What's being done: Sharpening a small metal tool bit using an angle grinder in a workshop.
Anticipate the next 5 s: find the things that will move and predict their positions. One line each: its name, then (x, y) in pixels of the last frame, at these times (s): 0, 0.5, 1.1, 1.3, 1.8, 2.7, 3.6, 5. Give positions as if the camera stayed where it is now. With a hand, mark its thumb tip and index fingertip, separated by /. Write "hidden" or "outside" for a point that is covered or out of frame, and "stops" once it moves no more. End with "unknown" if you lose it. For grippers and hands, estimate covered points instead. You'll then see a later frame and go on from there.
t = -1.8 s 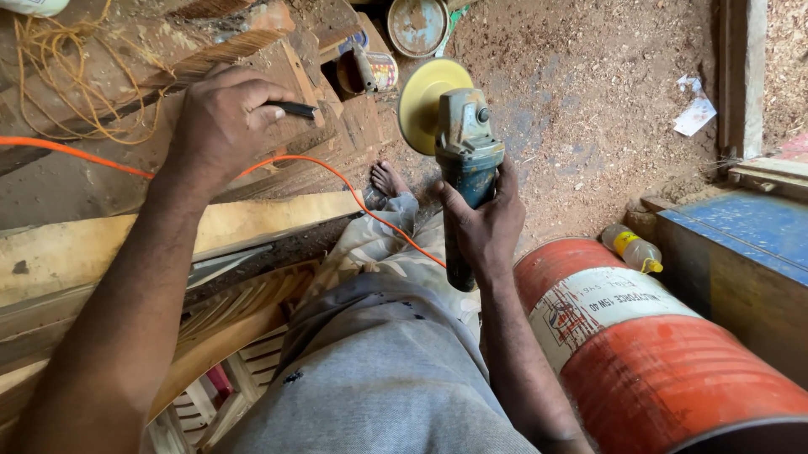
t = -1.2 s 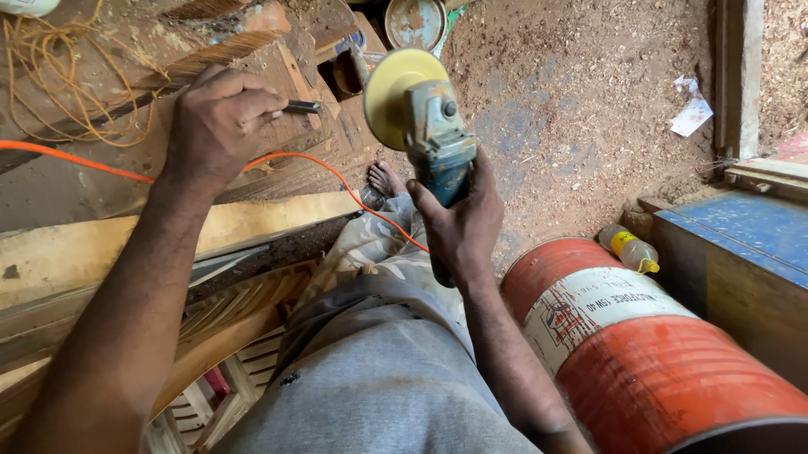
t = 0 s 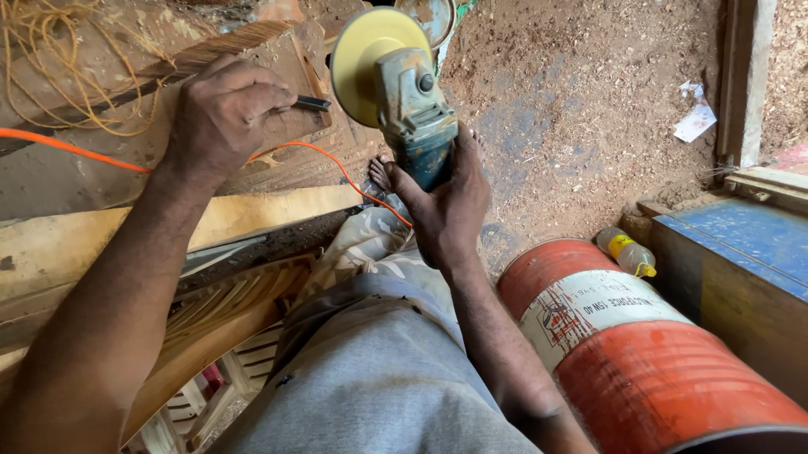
angle grinder with orange cord: (415, 124) (415, 124) (414, 124) (407, 123) (417, 117) (401, 123) (579, 180) (602, 124)
small dark metal tool bit: (308, 102) (308, 101) (308, 101) (309, 103) (308, 102) (308, 101) (339, 161) (306, 170)
left hand: (273, 93)/(283, 104) (272, 92)/(283, 101) (274, 95)/(284, 101) (271, 94)/(283, 102) (274, 95)/(282, 101) (264, 93)/(283, 96) (337, 176)/(318, 168) (318, 242)/(313, 195)
right hand: (389, 172)/(456, 122) (389, 170)/(453, 119) (387, 169)/(451, 118) (384, 171)/(446, 117) (391, 165)/(450, 112) (375, 172)/(433, 117) (552, 199)/(592, 179) (594, 140)/(604, 104)

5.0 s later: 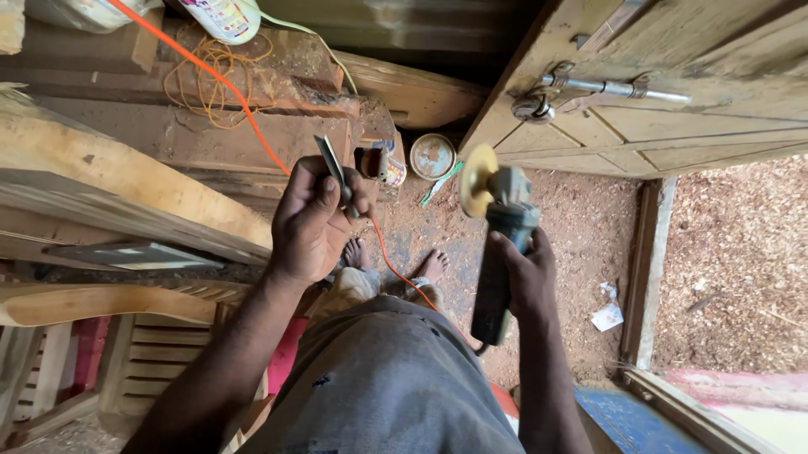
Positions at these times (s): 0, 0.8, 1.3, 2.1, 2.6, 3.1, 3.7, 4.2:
angle grinder with orange cord: (505, 233) (403, 155) (397, 167) (219, 135) (254, 140) (280, 180) (279, 250) (290, 250)
small dark metal tool bit: (335, 170) (309, 135) (301, 124) hidden hidden (312, 82) stops
left hand: (334, 188)/(338, 174) (376, 271)/(361, 227) (313, 139)/(308, 128) (227, 206)/(245, 168) (270, 201)/(271, 170) (314, 212)/(294, 187) (318, 282)/(280, 259) (325, 286)/(289, 261)
right hand: (497, 238)/(510, 225) (420, 132)/(397, 143) (420, 151)/(388, 145) (268, 150)/(277, 126) (351, 231)/(351, 210) (464, 277)/(461, 270) (352, 128)/(345, 136) (341, 133)/(336, 142)

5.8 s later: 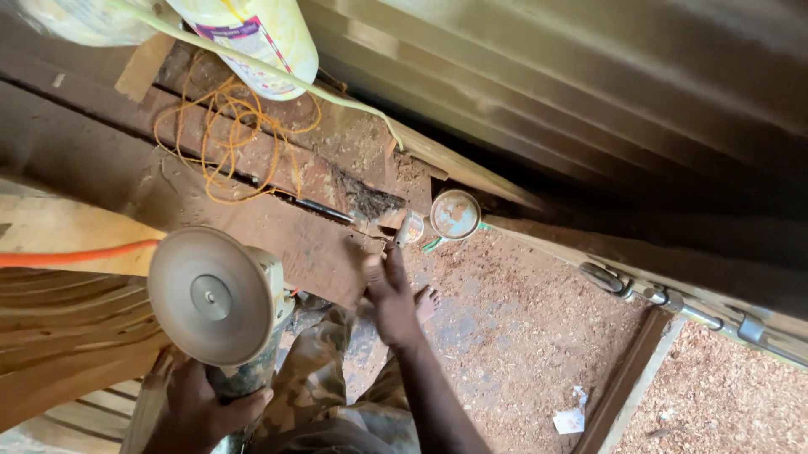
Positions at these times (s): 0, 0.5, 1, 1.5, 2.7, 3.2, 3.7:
angle grinder with orange cord: (236, 333) (230, 332) (224, 330) (218, 329) (242, 299) (262, 288) (249, 266)
small dark metal tool bit: (324, 209) (324, 209) (324, 209) (324, 209) (361, 234) (397, 220) (397, 220)
right hand: (374, 255)/(387, 239) (341, 245)/(344, 236) (355, 230)/(353, 225) (357, 227)/(360, 217) (357, 229)/(366, 217) (419, 258)/(421, 253) (355, 269)/(350, 263)

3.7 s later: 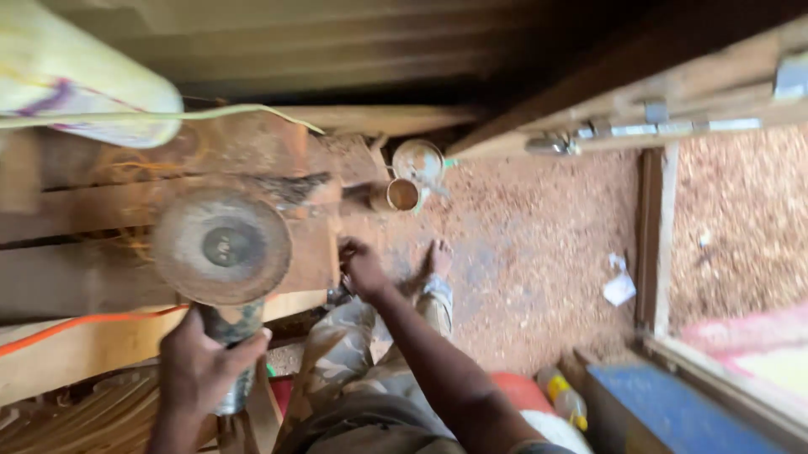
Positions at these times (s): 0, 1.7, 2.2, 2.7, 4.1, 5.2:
angle grinder with orange cord: (227, 293) hidden hidden hidden (327, 256) (317, 240)
small dark metal tool bit: (368, 197) (368, 197) (398, 225) (445, 269) (362, 369) (343, 355)
colourful printed cup: (396, 195) (414, 182) (405, 172) stops
right hand: (344, 255)/(337, 253) (408, 205)/(428, 186) (374, 178)/(372, 176) (448, 286)/(442, 253) (330, 374)/(331, 354) (323, 345)/(318, 351)

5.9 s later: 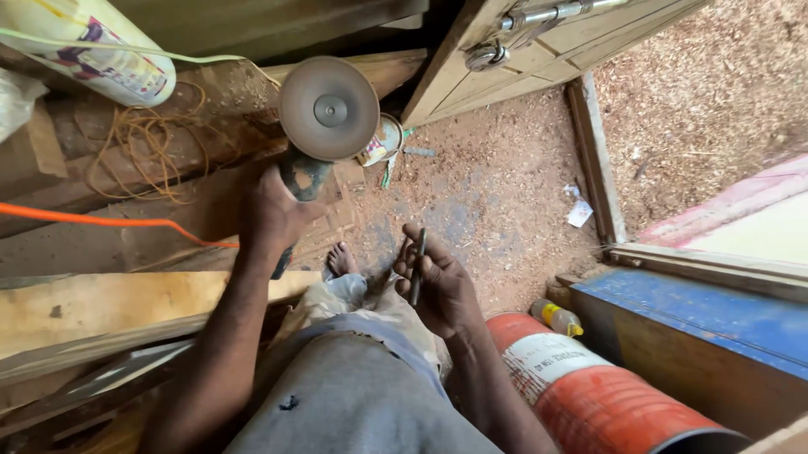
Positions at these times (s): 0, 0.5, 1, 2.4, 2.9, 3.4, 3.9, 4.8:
angle grinder with orange cord: (309, 161) (300, 174) stops
small dark metal tool bit: (418, 265) (389, 158) (382, 136) (411, 148) (395, 165) (374, 123) (377, 126) (406, 149)
left hand: (325, 203)/(293, 174) (314, 217)/(277, 167) (313, 216)/(276, 178) (311, 214)/(280, 184) (315, 216)/(276, 180) (311, 216)/(274, 178) (316, 216)/(274, 178) (313, 221)/(278, 184)
right hand: (426, 258)/(409, 233) (399, 174)/(399, 159) (387, 145)/(386, 134) (429, 162)/(403, 150) (405, 168)/(400, 153) (382, 133)/(380, 123) (387, 136)/(384, 123) (420, 159)/(396, 147)

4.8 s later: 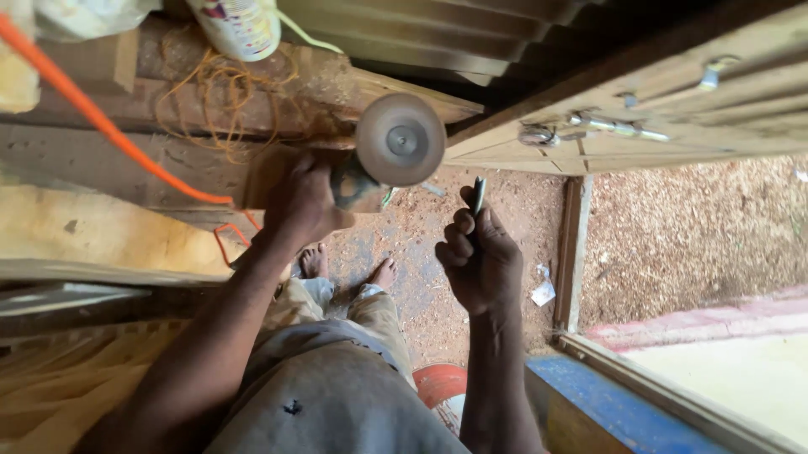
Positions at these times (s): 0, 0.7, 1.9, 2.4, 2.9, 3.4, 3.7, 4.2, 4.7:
angle grinder with orange cord: (357, 177) (308, 192) (450, 306) (286, 194) (436, 188) (508, 198) (498, 196) (490, 185) (379, 195)
small dark metal tool bit: (477, 198) (522, 257) (559, 340) (459, 286) (407, 281) (472, 298) (462, 299) (442, 293) (464, 288)
left hand: (346, 224)/(326, 177) (321, 233)/(300, 187) (569, 363)/(555, 302) (303, 223)/(258, 170) (434, 216)/(423, 198) (503, 207)/(481, 184) (495, 207)/(468, 181) (485, 206)/(453, 170) (367, 219)/(352, 173)
right hand: (487, 212)/(468, 192) (526, 271)/(514, 263) (579, 361)/(562, 344) (443, 294)/(441, 303) (385, 288)/(387, 283) (460, 291)/(457, 287) (451, 293)/(447, 296) (424, 283)/(419, 284) (468, 292)/(452, 274)

